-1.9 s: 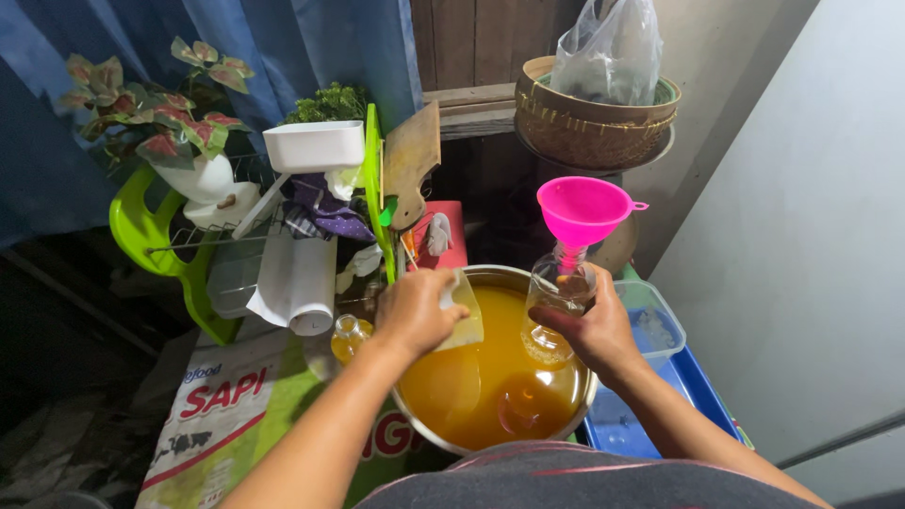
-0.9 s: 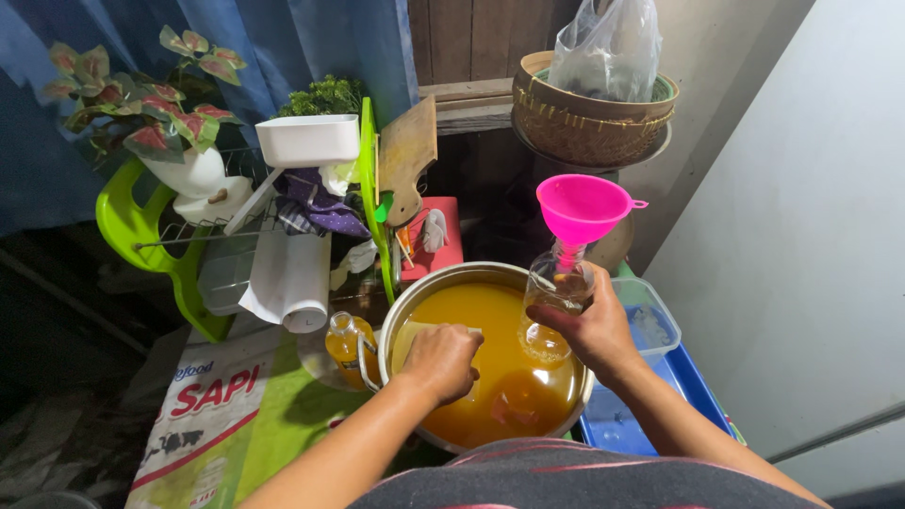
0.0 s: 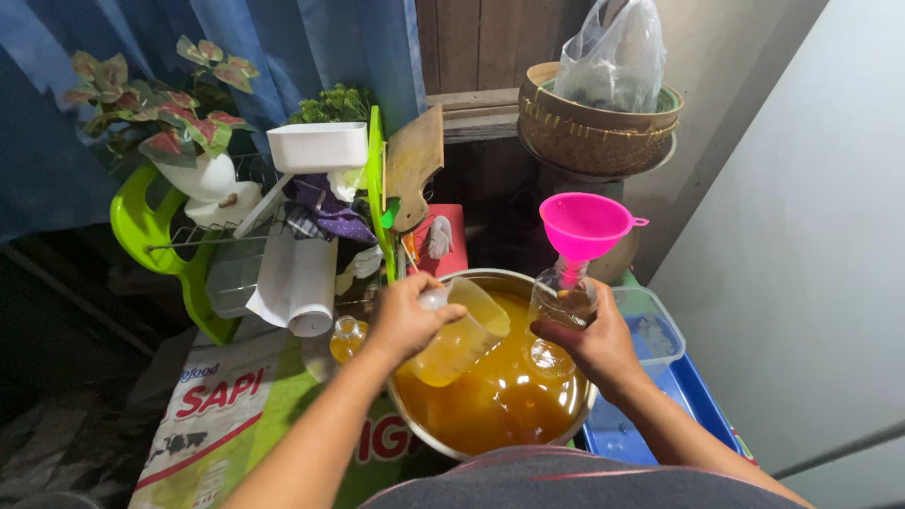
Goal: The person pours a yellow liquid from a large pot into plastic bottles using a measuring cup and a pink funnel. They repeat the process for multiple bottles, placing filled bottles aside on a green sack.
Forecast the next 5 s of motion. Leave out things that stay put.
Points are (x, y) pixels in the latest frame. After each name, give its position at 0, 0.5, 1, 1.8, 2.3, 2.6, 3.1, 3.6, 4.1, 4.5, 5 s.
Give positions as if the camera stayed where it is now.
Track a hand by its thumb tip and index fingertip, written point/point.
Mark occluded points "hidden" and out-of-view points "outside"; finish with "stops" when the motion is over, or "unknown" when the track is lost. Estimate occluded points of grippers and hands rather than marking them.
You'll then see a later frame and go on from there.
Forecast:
translucent plastic measuring cup: (458, 331) (427, 229) (454, 176) (468, 183) stops
pink plastic funnel: (584, 228) (575, 237) (566, 243) stops
clear plastic bottle: (560, 314) (555, 329) (553, 329) (550, 326) stops
left hand: (463, 312)/(443, 295) (441, 189)/(427, 171) (482, 108)/(465, 97) (514, 128)/(496, 107) (520, 132)/(501, 108) (519, 135)/(499, 111) (521, 135)/(501, 112) (521, 138)/(503, 110) (521, 141)/(502, 116) stops
right hand: (536, 328)/(567, 285) (532, 334)/(563, 288) (531, 342)/(558, 289) stops

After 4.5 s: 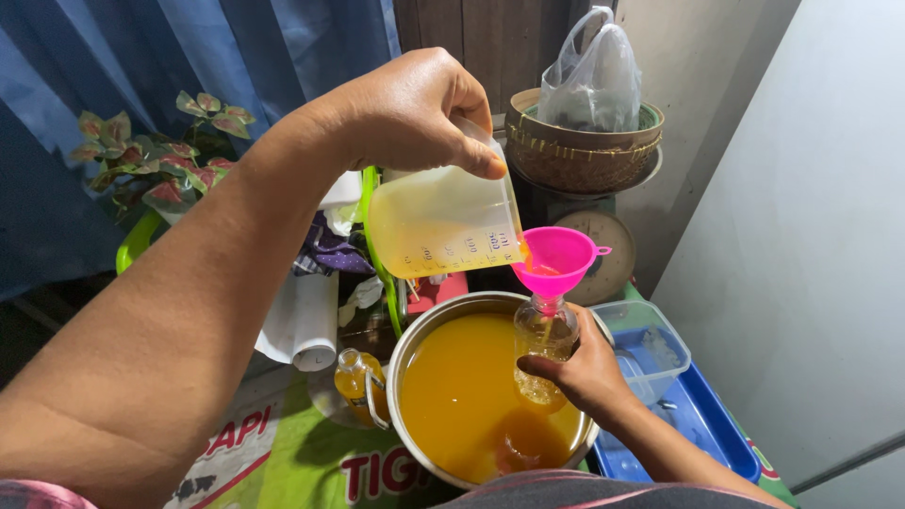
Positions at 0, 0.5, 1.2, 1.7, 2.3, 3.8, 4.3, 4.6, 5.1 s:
translucent plastic measuring cup: (447, 216) (445, 216) (445, 217) (448, 217) (446, 216) (454, 212) (455, 212) (453, 207) (486, 231)
pink plastic funnel: (553, 262) (552, 262) (550, 262) (549, 261) (546, 262) (547, 262) (543, 263) (544, 260) (617, 238)
clear plastic bottle: (543, 349) (542, 349) (541, 349) (542, 348) (539, 349) (539, 349) (536, 349) (537, 348) (590, 340)
left hand: (493, 174)/(475, 151) (492, 174)/(478, 151) (492, 178)/(479, 153) (496, 178)/(482, 152) (495, 182)/(487, 150) (497, 200)/(509, 153) (491, 205)/(510, 158) (488, 192)/(500, 144) (482, 197)/(474, 184)
right hand: (522, 365)/(547, 306) (523, 365)/(546, 310) (521, 365)/(545, 308) (520, 365)/(543, 310) (520, 364)/(542, 310) (518, 364)/(542, 309) (518, 366)/(542, 309) (519, 363)/(543, 308) (578, 344)/(609, 295)

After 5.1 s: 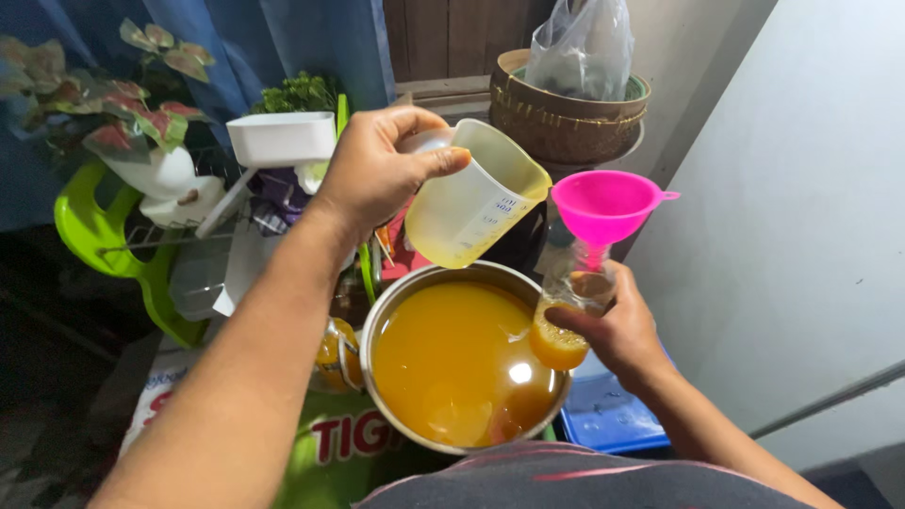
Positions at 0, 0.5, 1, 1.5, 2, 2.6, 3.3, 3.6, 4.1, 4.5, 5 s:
translucent plastic measuring cup: (471, 195) (491, 236) (486, 270) (516, 296) (522, 293) (527, 295) (500, 339) (493, 359) (492, 333) (610, 238) (744, 255)
pink plastic funnel: (604, 208) (688, 265) (663, 328) (656, 328) stops
clear plastic bottle: (570, 311) (639, 348) (627, 389) stops
left hand: (468, 158)/(459, 143) (468, 211)/(454, 199) (461, 247)/(443, 236) (494, 281)/(472, 269) (512, 294)/(483, 289) (552, 342)/(539, 315) (460, 442)/(418, 404) (454, 440)/(415, 400) (467, 443)/(419, 396) (487, 435)/(430, 382) (489, 426)/(407, 361)
right hand: (555, 314)/(589, 267) (624, 352)/(655, 309) (608, 395)/(642, 350) (601, 395)/(633, 351) (659, 454)/(658, 447) (544, 312)/(527, 317) (519, 376)/(513, 373) (508, 386)/(506, 383) (536, 327)/(526, 319) (693, 197)/(678, 200) (813, 201)/(799, 214)

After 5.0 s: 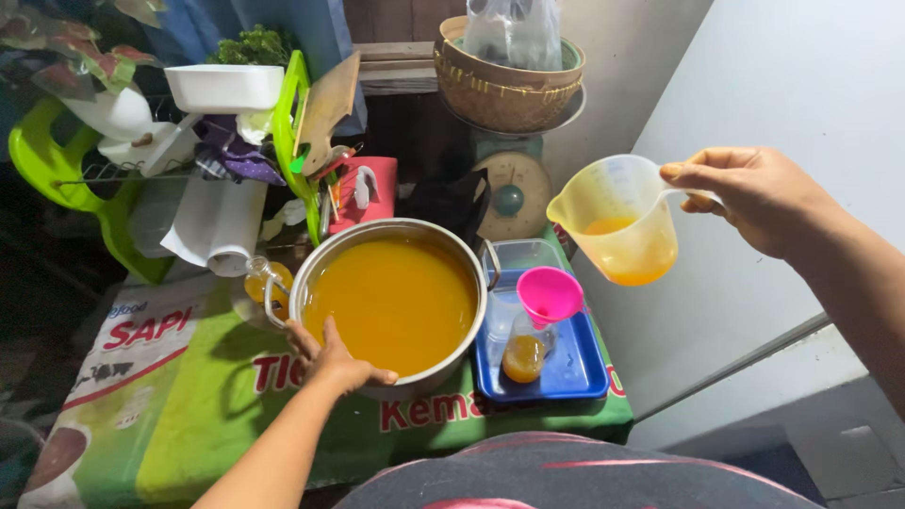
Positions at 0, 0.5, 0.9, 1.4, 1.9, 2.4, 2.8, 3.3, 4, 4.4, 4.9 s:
translucent plastic measuring cup: (617, 221) (626, 246) (619, 255) (623, 259) (622, 260) (621, 260) (618, 261) (618, 263) (620, 263) (618, 264) (607, 261)
left hand: (392, 377)/(323, 312) (389, 355)/(304, 322) (450, 350)/(402, 300) (446, 358)/(414, 319) stops
right hand: (675, 169)/(668, 183) (649, 204)/(653, 217) (632, 217)/(642, 227) (627, 224)/(633, 230) (624, 227)/(632, 231) (622, 228)/(632, 232) (620, 228)/(629, 231) (619, 230)/(627, 234) (619, 233)/(626, 235) (616, 234)/(622, 236) (622, 226)/(629, 233)

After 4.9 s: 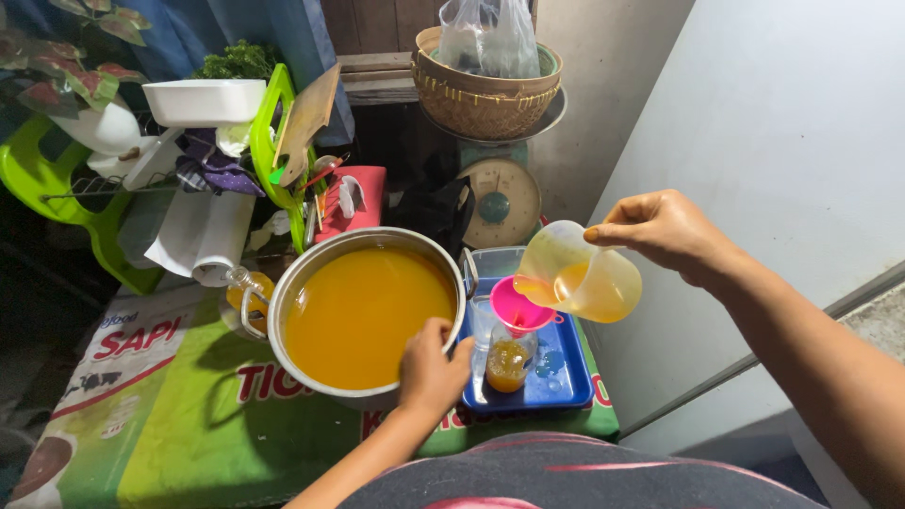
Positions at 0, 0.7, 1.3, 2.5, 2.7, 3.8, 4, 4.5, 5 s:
translucent plastic measuring cup: (578, 273) (583, 260) (588, 266) (584, 266) (584, 262) (585, 253) (587, 257) (594, 270) (597, 271)
left hand: (470, 343)/(447, 329) (513, 279)/(498, 267) (512, 317)/(510, 337) (490, 319)/(492, 326) (484, 328)/(491, 333) (518, 345)/(498, 330) (510, 351)/(494, 326) (497, 319)/(488, 341) (484, 323)/(484, 330)
right hand: (591, 237)/(601, 244) (621, 220)/(620, 231) (599, 227)/(608, 231) (591, 229)/(600, 232) (606, 220)/(612, 227) (631, 211)/(633, 222) (628, 216)/(627, 225) (610, 233)/(618, 240) (600, 236)/(613, 236)

